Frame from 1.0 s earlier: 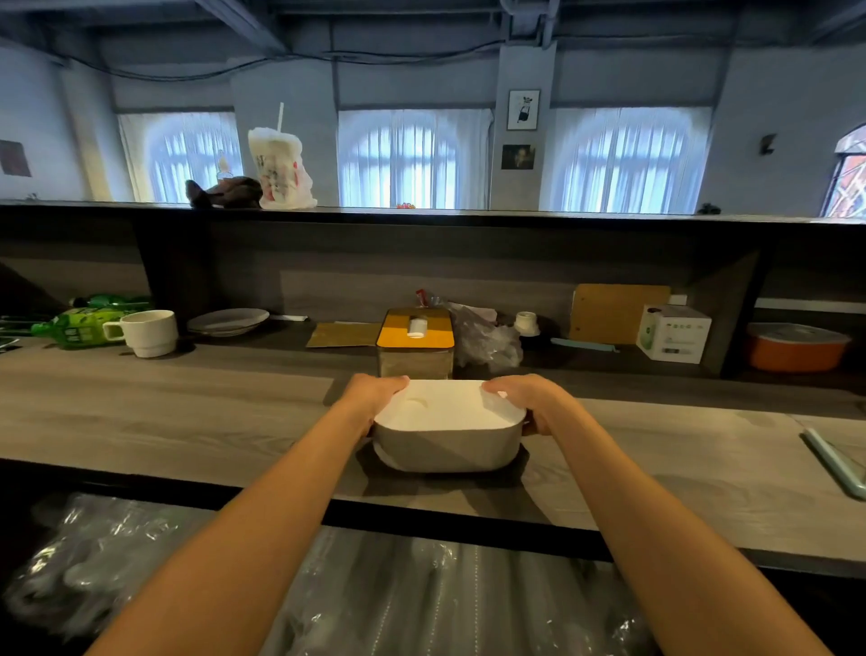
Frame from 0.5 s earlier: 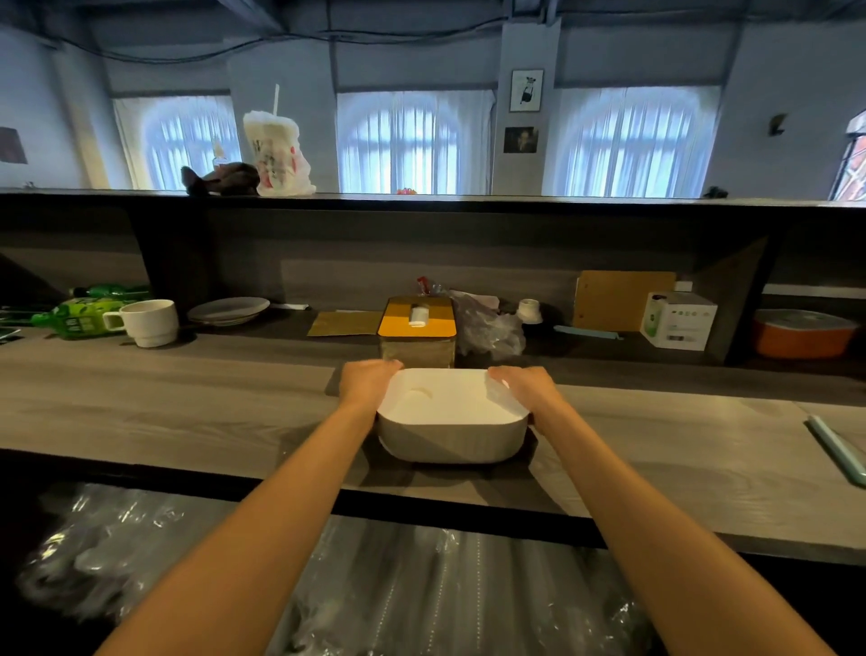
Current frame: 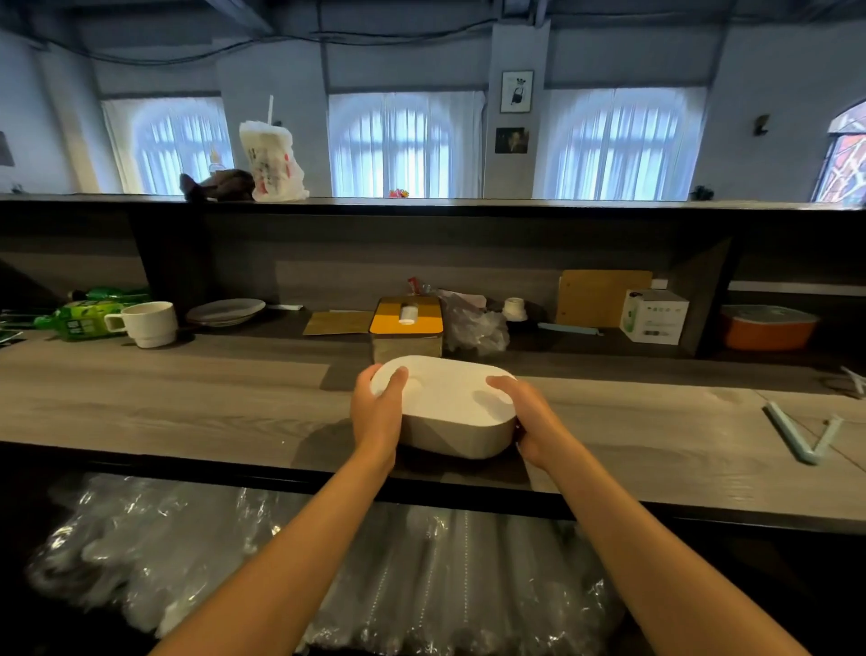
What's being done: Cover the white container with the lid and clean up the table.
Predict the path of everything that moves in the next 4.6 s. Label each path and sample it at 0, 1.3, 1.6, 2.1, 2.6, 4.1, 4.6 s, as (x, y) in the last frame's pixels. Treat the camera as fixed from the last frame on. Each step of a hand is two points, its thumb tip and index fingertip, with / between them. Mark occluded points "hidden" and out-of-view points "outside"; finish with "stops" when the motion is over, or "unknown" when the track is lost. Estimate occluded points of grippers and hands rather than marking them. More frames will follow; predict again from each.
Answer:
white lidded container: (447, 406) (486, 377) (482, 380) (485, 378) (491, 361) (489, 340) (489, 340)
clear plastic bag: (474, 326) (474, 326) (474, 326) (474, 326) (519, 315) (582, 347) (609, 343)
left hand: (397, 368)/(379, 363) (463, 354)/(456, 363) (471, 351)/(453, 349) (483, 324)/(483, 328) (476, 313)/(480, 318) (589, 314)/(583, 313) (582, 277)/(598, 293)
right hand: (482, 380)/(495, 385) (493, 364)/(513, 345) (508, 356)/(510, 353) (471, 316)/(487, 303) (530, 316)/(523, 318) (600, 299)/(592, 293) (609, 309)/(599, 296)

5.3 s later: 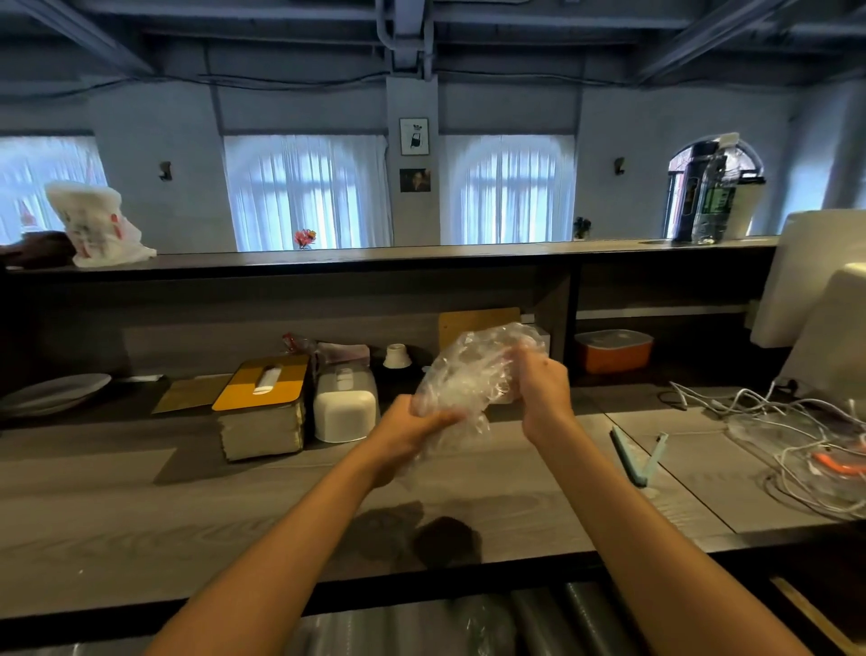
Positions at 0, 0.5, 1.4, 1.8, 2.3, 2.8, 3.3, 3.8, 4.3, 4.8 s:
clear plastic bag: (471, 379) (444, 388) (428, 387) (453, 403) (447, 384) (496, 410) (553, 422) (576, 450) (546, 452) (230, 518)
teal sealing clip: (631, 461) (631, 461) (631, 461) (631, 461) (631, 461) (631, 461) (631, 461) (614, 450) (542, 415) (317, 492)
left hand: (461, 414)/(461, 411) (407, 366)/(417, 380) (434, 395)/(452, 401) (452, 386)/(463, 396) (430, 367)/(446, 366) (500, 395)/(507, 369) (553, 399)/(554, 435) (563, 423)/(571, 433) (526, 403)/(546, 436) (299, 464)/(312, 483)
right hand: (511, 343)/(500, 356) (511, 336)/(519, 320) (436, 411)/(426, 420) (459, 372)/(453, 349) (453, 390)/(429, 391) (500, 381)/(472, 385) (585, 416)/(527, 438) (612, 464)/(618, 462) (565, 449)/(557, 418) (322, 513)/(297, 524)

